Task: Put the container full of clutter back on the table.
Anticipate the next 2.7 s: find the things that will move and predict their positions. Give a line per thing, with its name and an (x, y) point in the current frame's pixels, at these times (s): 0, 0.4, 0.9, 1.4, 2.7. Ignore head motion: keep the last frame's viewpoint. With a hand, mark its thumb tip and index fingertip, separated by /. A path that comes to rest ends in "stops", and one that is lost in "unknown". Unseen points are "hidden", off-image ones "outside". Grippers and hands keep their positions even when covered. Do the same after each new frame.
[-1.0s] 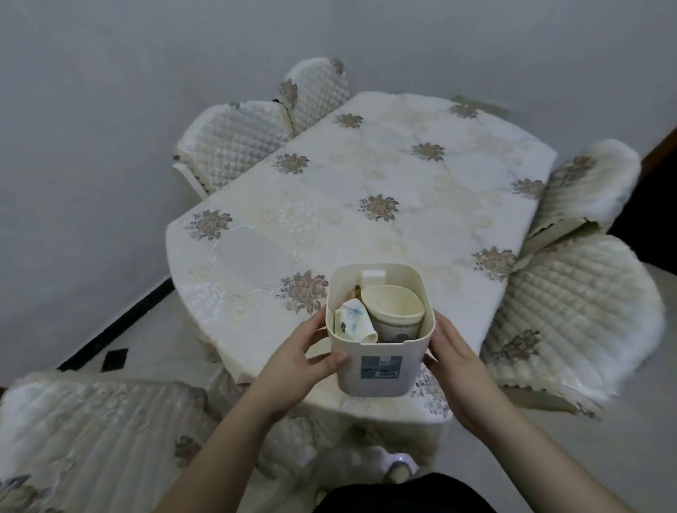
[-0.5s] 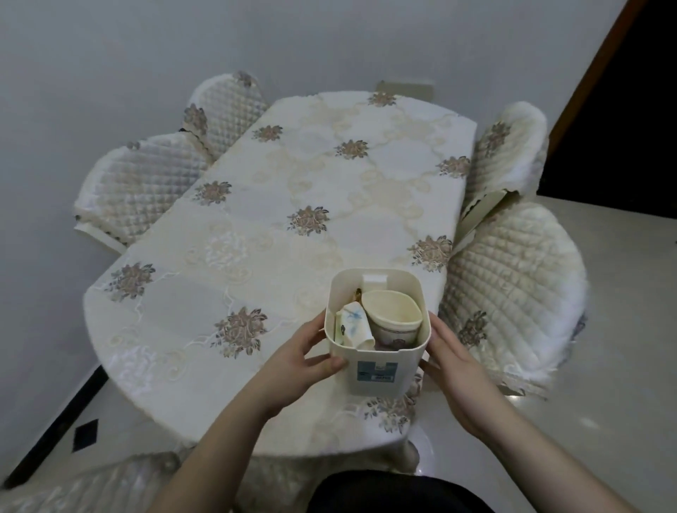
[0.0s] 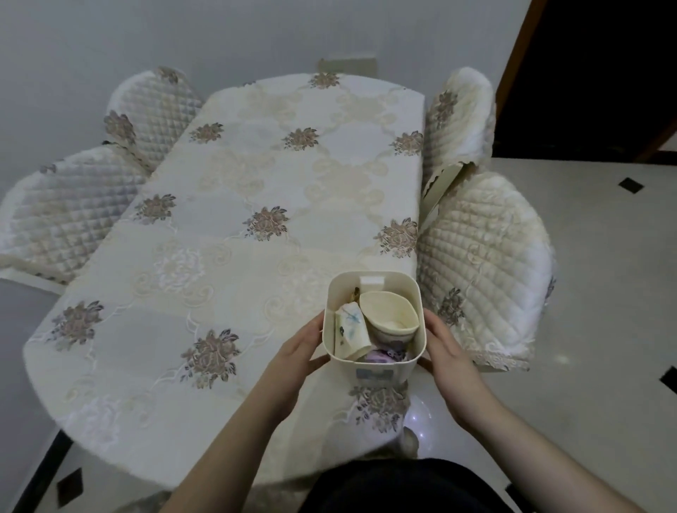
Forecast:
white plastic bin filled with clutter: (374, 326) (341, 333) (316, 339) stops
left hand: (317, 323)/(332, 307) (290, 327)/(304, 312) (275, 333)/(288, 320) (261, 346)/(277, 337) (270, 357)/(285, 346)
right hand: (419, 323)/(411, 303) (382, 338)/(375, 317) (355, 347)/(350, 325) (362, 368)/(352, 356) (357, 368)/(346, 357)

